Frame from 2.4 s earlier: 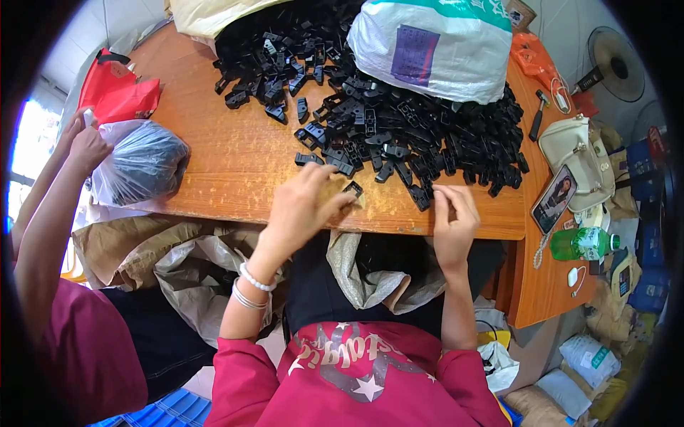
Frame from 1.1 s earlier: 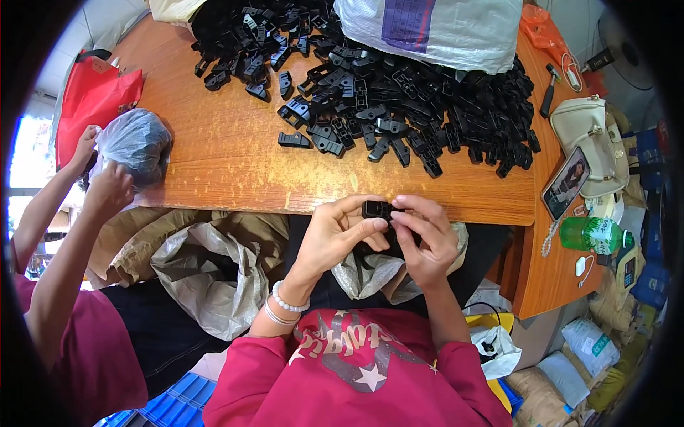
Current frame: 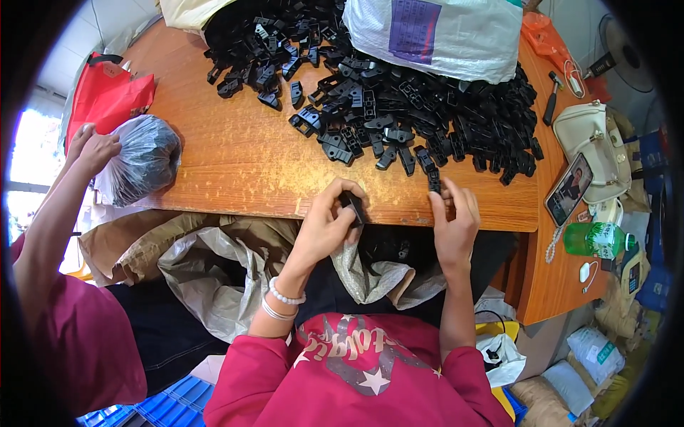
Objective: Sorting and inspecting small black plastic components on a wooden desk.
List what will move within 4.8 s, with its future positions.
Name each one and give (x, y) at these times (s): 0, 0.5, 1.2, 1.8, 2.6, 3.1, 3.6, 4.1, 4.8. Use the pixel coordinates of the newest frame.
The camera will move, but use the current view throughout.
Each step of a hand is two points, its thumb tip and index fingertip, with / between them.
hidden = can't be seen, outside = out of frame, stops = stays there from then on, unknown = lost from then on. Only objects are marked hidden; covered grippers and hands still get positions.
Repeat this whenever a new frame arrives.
black plastic frame: (353, 208) (376, 213) (387, 216) hidden hidden hidden hidden hidden hidden
black plastic insert: (434, 180) (403, 203) (400, 213) hidden hidden hidden hidden hidden hidden
black plastic frame: hidden (340, 155) (340, 155) (352, 163) (374, 198) (378, 206) (375, 202) hidden hidden
black plastic insert: hidden hidden hidden (424, 155) (389, 196) (393, 199) (386, 200) hidden hidden
black plastic frame: hidden hidden hidden hidden (332, 147) (332, 147) (332, 147) (336, 157) (346, 186)
left hand: (348, 208)/(358, 193) (374, 224)/(373, 201) (385, 223)/(386, 206) (351, 176)/(339, 158) (381, 210)/(378, 186) (377, 216)/(376, 190) (375, 213)/(376, 190) (326, 161)/(325, 148) (338, 199)/(348, 172)
right hand: (439, 197)/(444, 181) (410, 212)/(415, 200) (399, 225)/(400, 205) (423, 160)/(433, 147) (394, 203)/(399, 193) (396, 211)/(402, 197) (387, 209)/(391, 193) (427, 164)/(425, 150) (395, 180)/(399, 167)

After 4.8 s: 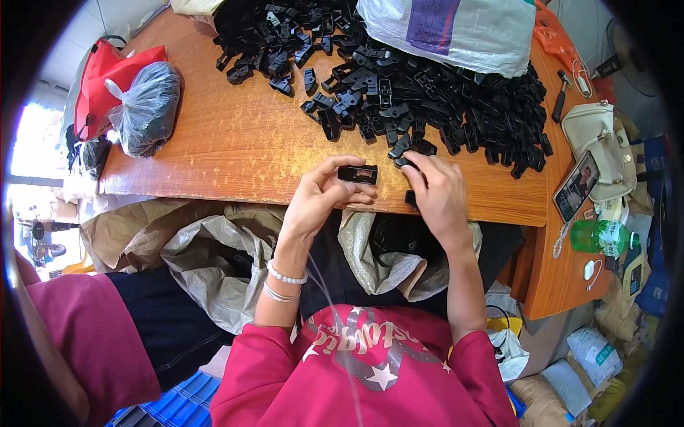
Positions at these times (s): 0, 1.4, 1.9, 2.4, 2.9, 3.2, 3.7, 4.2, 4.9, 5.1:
black plastic frame: (358, 174) (378, 201) (389, 203) hidden hidden hidden hidden hidden hidden hidden
black plastic insert: (405, 162) (393, 202) (401, 204) hidden hidden hidden hidden hidden hidden hidden
black plastic frame: (330, 125) (330, 125) (330, 125) (349, 150) (367, 179) (375, 192) (389, 195) hidden hidden hidden
black plastic insert: (423, 147) (423, 147) (423, 147) (424, 150) (412, 168) (386, 191) (400, 194) hidden hidden hidden
black plastic frame: hidden hidden hidden hidden hidden hidden hidden (346, 112) (367, 184) (371, 186)
black plastic insert: hidden hidden hidden (398, 148) (398, 148) (398, 148) (398, 148) (397, 151) (392, 183) (387, 187)
left hand: (350, 187)/(360, 160) (379, 216)/(382, 191) (382, 199)/(377, 175) (351, 165)/(338, 151) (367, 192)/(359, 173) (377, 205)/(375, 184) (389, 206)/(386, 181) (344, 123)/(337, 116) (377, 196)/(376, 173) (382, 202)/(381, 179)
right hand: (407, 169)/(412, 157) (394, 214)/(400, 199) (404, 214)/(403, 198) (425, 157)/(432, 144) (422, 181)/(423, 160) (395, 200)/(394, 180) (401, 201)/(399, 181) (414, 161)/(401, 141) (399, 190)/(402, 169) (400, 191)/(399, 174)

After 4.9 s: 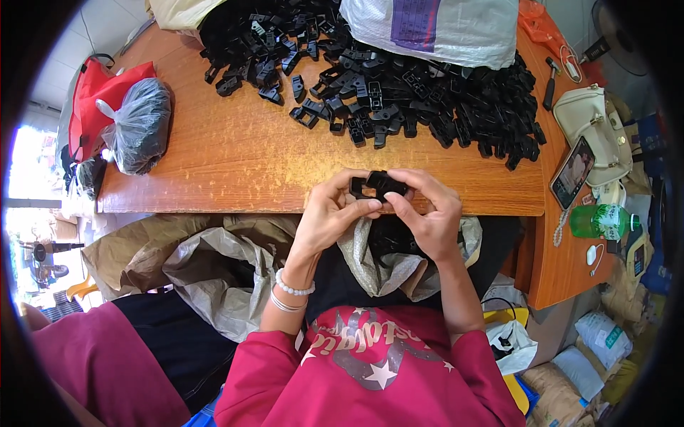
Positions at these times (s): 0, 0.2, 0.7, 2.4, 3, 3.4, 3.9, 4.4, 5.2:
black plastic frame: hidden hidden hidden (327, 164) (365, 189) (363, 193) (374, 204) hidden hidden
black plastic insert: (379, 136) (379, 136) (379, 136) (385, 159) (381, 189) (380, 194) (383, 202) hidden hidden
black plastic frame: hidden hidden hidden (303, 112) (303, 112) (303, 112) (303, 112) (309, 128) (320, 178)
black plastic insert: hidden hidden hidden (349, 142) (349, 142) (349, 142) (349, 142) (345, 154) (336, 174)
left hand: (375, 198)/(372, 175) (380, 204)/(377, 181) (381, 207)/(382, 185) (335, 166)/(323, 153) (369, 200)/(366, 178) (366, 201)/(367, 180) (357, 188)/(355, 164) (304, 134)/(302, 124) (328, 186)/(329, 179)
right hand: (396, 191)/(398, 170) (397, 192)/(395, 175) (390, 203)/(391, 185) (386, 170)/(387, 152) (384, 192)/(384, 179) (384, 194)/(381, 182) (382, 209)/(381, 192) (364, 150)/(352, 137) (350, 180)/(346, 163)

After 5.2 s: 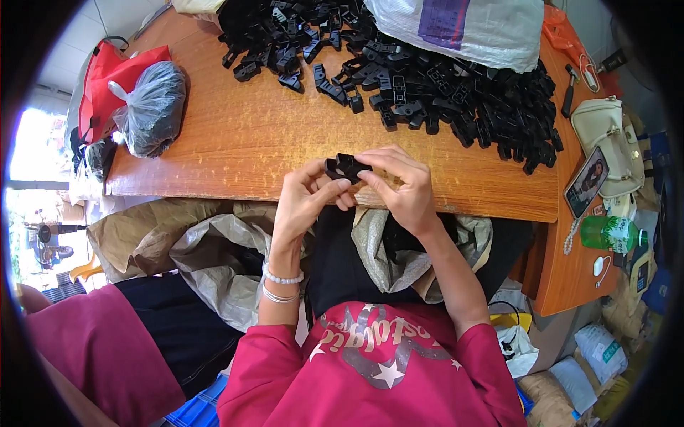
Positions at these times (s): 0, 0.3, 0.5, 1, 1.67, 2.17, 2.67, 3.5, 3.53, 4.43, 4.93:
black plastic frame: (337, 170) (346, 169) (367, 167) hidden hidden hidden hidden hidden hidden hidden hidden
black plastic insert: (354, 167) (356, 168) (379, 163) hidden hidden hidden hidden hidden hidden hidden hidden
black plastic frame: (333, 93) (333, 93) (333, 93) (342, 105) (369, 153) hidden hidden hidden hidden hidden hidden
black plastic insert: hidden hidden hidden (419, 98) (381, 156) hidden hidden hidden hidden hidden hidden
black plastic frame: hidden hidden hidden hidden (358, 101) (358, 101) (347, 127) (382, 150) (391, 162) hidden hidden
black plastic insert: hidden hidden hidden hidden (388, 117) (388, 117) (381, 133) (398, 151) (402, 161) hidden hidden
black plastic frame: hidden hidden hidden hidden hidden hidden hidden hidden hidden (362, 139) (377, 150)
black plastic insert: hidden hidden hidden hidden hidden hidden hidden hidden hidden (377, 141) (393, 148)
left hand: (344, 178)/(345, 171) (355, 177)/(360, 157) (370, 177)/(370, 148) (336, 110)/(335, 96) (376, 168)/(377, 155) (350, 108)/(354, 99) (340, 126)/(338, 115) (376, 154)/(380, 133) (375, 148)/(378, 130) (363, 141)/(373, 138) (385, 158)/(387, 130)
right hand: (367, 173)/(364, 156) (370, 178)/(363, 156) (387, 173)/(383, 151) (419, 115)/(413, 98) (388, 168)/(389, 159) (409, 199)/(401, 191) (387, 141)/(381, 122) (400, 166)/(398, 144) (402, 176)/(400, 158) (388, 145)/(387, 127) (397, 154)/(396, 128)

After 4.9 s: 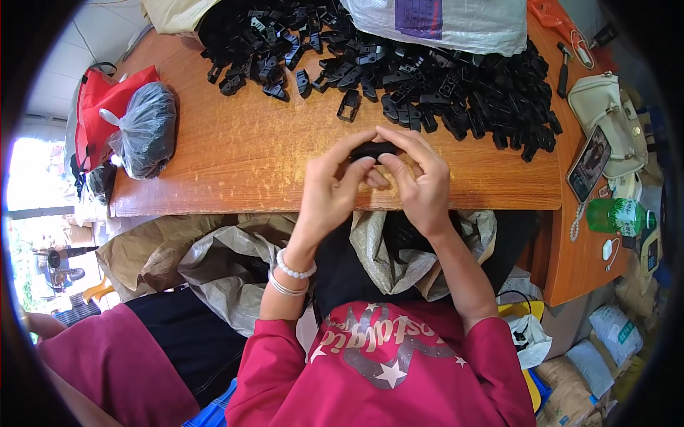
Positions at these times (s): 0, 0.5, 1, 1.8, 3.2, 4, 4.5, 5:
black plastic frame: (348, 105) (347, 102) (373, 145) (393, 156) hidden hidden hidden hidden
black plastic insert: hidden (427, 101) (403, 143) (408, 156) hidden hidden hidden hidden
black plastic frame: hidden hidden hidden hidden hidden hidden (340, 144) (314, 161)
left hand: (373, 161)/(373, 132) (359, 110)/(337, 95) (378, 158)/(376, 134) (393, 169)/(403, 141) (369, 84)/(366, 78) (382, 176)/(363, 115) (329, 152)/(324, 143) (320, 169)/(303, 154)
right hand: (385, 155)/(381, 129) (431, 109)/(427, 95) (414, 147)/(407, 127) (407, 165)/(412, 135) (391, 168)/(417, 113) (439, 162)/(468, 129) (393, 189)/(412, 172) (397, 188)/(406, 183)

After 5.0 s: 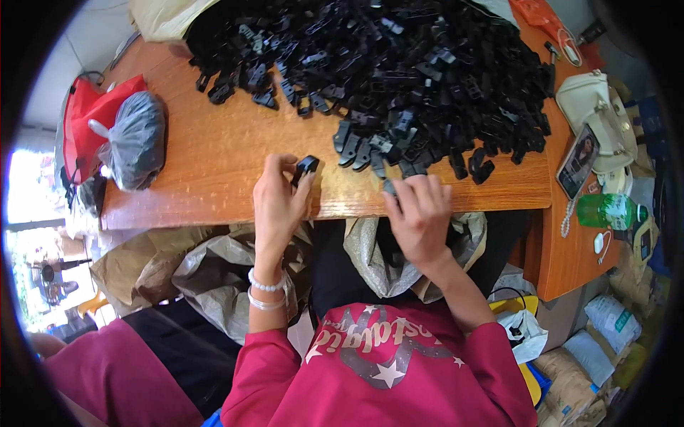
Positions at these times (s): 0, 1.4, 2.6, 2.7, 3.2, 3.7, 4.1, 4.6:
black plastic frame: (305, 171) (371, 223) hidden hidden hidden hidden hidden hidden
black plastic insert: (391, 189) (382, 224) hidden hidden hidden hidden hidden hidden
black plastic frame: hidden hidden hidden (289, 106) (273, 124) (346, 190) (387, 218) (400, 225)
black plastic insert: hidden hidden hidden hidden (427, 153) (426, 184) (422, 212) (415, 220)
left hand: (311, 178)/(294, 163) (373, 233)/(368, 211) (297, 116)/(294, 110) (300, 100)/(292, 97) (281, 134)/(275, 142) (347, 204)/(343, 177) (386, 231)/(387, 206) (399, 234)/(403, 208)
right hand: (388, 195)/(397, 189) (389, 235)/(393, 217) (434, 157)/(431, 144) (408, 162)/(411, 145) (419, 158)/(428, 141) (421, 203)/(427, 179) (421, 220)/(428, 203) (413, 231)/(414, 207)

